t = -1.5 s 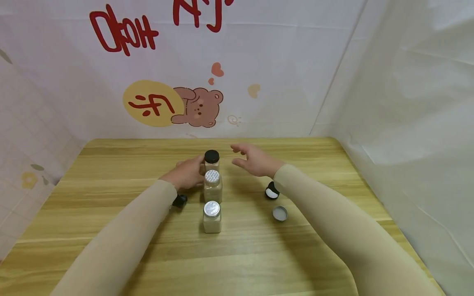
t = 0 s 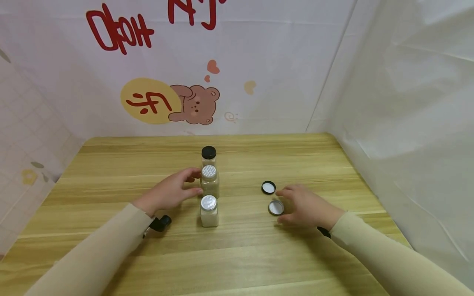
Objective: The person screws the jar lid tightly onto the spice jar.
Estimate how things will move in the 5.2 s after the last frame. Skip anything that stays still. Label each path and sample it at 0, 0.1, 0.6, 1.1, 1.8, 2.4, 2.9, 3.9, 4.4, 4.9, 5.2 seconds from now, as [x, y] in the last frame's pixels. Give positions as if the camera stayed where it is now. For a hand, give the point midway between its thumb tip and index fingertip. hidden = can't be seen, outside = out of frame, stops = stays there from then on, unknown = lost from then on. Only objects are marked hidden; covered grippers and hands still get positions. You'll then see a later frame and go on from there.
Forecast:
silver metal jar lid: [276, 207] [276, 207] [276, 207] [277, 208] [276, 208] [274, 205] [265, 197] [237, 179] [227, 173] stops
right hand: [279, 208] [280, 210] [280, 213] [280, 213] [277, 212] [275, 210] [267, 201] [239, 183] [228, 178] stops

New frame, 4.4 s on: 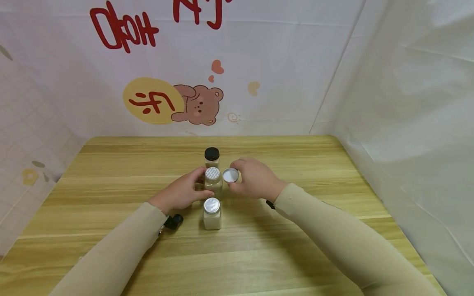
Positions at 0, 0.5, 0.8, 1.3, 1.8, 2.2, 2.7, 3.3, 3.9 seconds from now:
silver metal jar lid: [231, 175] [228, 175] [228, 174] [228, 172] [225, 170] [220, 169] [216, 169] [213, 170] [212, 172]
right hand: [232, 179] [229, 178] [230, 178] [228, 176] [223, 175] [218, 175] [214, 176] stops

